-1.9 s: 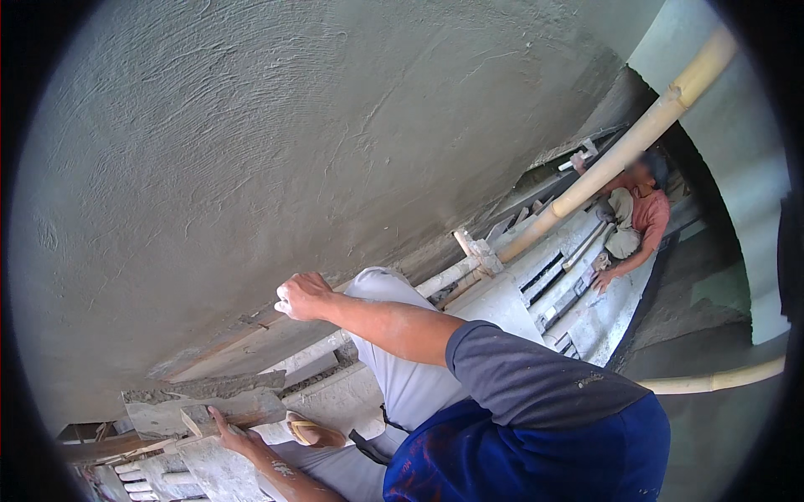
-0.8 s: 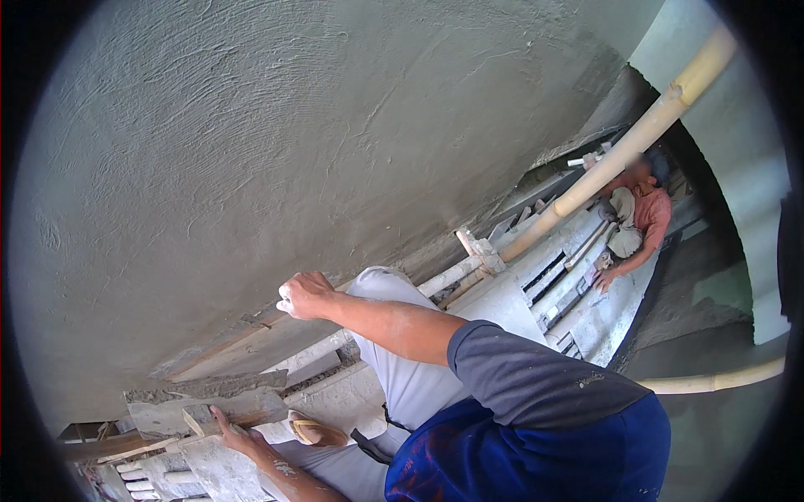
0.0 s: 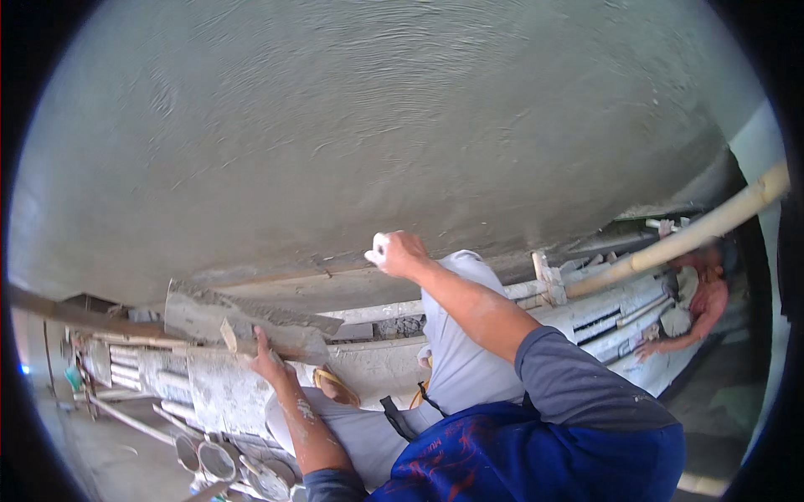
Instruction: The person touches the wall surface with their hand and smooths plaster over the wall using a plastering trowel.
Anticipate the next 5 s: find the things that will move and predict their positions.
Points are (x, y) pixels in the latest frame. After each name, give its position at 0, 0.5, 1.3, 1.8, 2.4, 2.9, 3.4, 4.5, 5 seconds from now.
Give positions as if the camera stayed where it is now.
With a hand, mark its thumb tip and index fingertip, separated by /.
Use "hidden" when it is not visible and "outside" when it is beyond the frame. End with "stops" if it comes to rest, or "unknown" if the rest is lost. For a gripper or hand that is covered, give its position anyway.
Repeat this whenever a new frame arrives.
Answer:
rectangular plastering trowel with wooden handle: (246, 329) (245, 327) (247, 323) (247, 319) (250, 316) stops
right hand: (370, 252)/(378, 245) (394, 217)/(417, 171) (394, 216)/(408, 169) (398, 168)/(430, 120) (542, 30)/(583, 6) outside unknown

